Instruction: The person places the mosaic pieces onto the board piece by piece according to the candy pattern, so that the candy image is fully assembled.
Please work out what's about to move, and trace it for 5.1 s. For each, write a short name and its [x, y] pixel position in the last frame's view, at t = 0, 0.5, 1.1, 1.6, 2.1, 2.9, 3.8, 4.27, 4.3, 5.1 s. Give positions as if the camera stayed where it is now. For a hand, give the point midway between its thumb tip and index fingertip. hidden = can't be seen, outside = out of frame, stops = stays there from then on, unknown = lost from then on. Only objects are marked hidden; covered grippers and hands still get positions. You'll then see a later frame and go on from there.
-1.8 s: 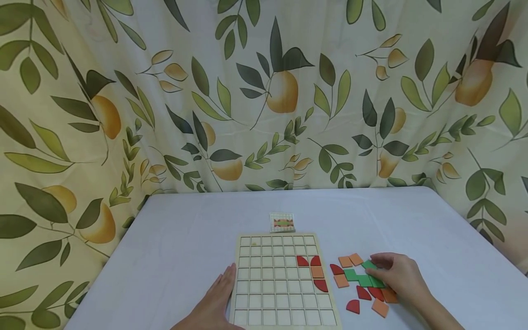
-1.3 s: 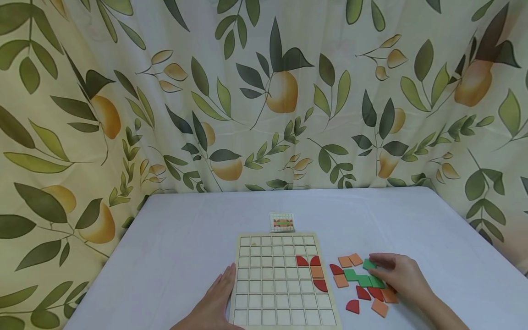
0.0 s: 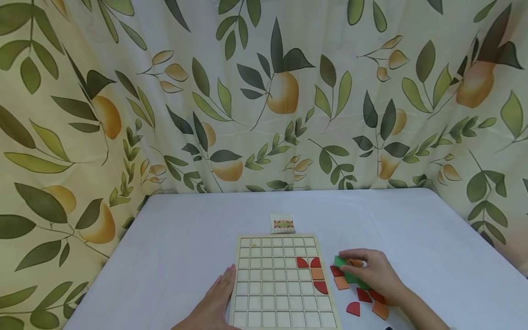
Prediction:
green square tile: [340, 262] [324, 264] [315, 270] [308, 274] stops
right hand: [347, 260] [331, 263] [320, 269] [315, 272] [313, 272] [311, 273] [315, 269] [336, 269] [337, 269] [369, 274]

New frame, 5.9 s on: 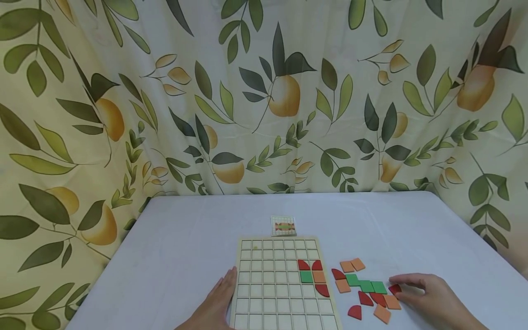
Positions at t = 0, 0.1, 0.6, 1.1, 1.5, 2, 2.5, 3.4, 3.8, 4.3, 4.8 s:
red quarter-circle tile: [395, 289] [395, 289] [398, 289] [399, 290] [399, 289] [383, 286] [359, 282] [324, 287] [318, 289] [314, 290] [310, 292]
right hand: [399, 287] [400, 288] [403, 288] [403, 289] [403, 289] [388, 284] [364, 283] [327, 287] [321, 289] [318, 291] [315, 290]

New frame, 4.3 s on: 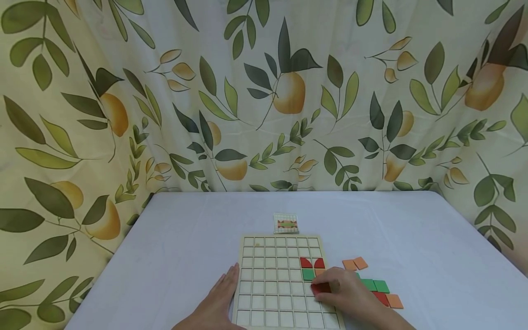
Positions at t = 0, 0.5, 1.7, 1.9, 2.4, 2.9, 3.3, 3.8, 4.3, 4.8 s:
right hand: [320, 289] [318, 288] [316, 287] [321, 281] [345, 270] [358, 263] [363, 261] stops

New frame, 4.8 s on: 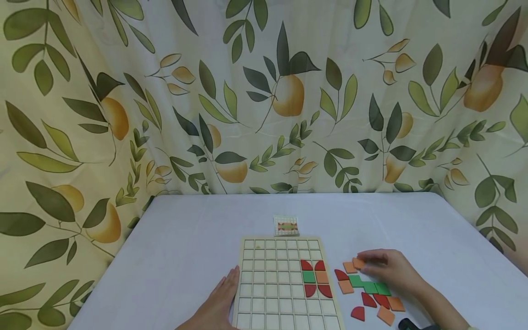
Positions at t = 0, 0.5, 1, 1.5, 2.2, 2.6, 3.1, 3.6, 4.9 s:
orange square tile: [359, 263] [342, 260] [330, 258] [318, 257] [303, 259] [296, 260] [294, 263] stops
right hand: [366, 262] [350, 257] [337, 255] [327, 256] [312, 257] [304, 257] [302, 260] stops

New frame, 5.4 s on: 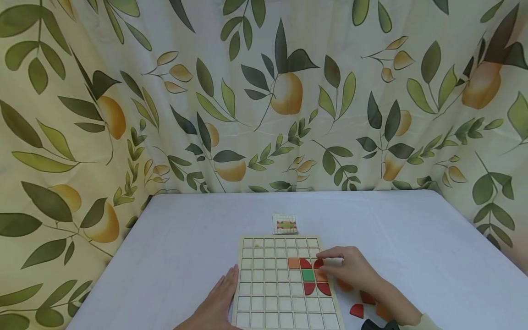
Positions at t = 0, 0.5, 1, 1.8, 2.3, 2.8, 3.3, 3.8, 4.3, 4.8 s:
green square tile: [354, 278] [354, 278] [354, 278] [355, 277] [353, 275] [339, 272] [325, 271] [313, 273] [301, 275] [297, 275]
right hand: [325, 262] [342, 267] [354, 273] [358, 278] [357, 274] [346, 271] [331, 270] [319, 272] [307, 274] [303, 275]

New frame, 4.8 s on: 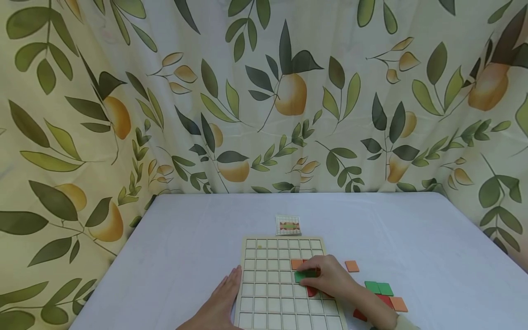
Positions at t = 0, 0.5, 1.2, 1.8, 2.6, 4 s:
right hand: [306, 276] [306, 277] [305, 277] [311, 274] [339, 268] [359, 265]

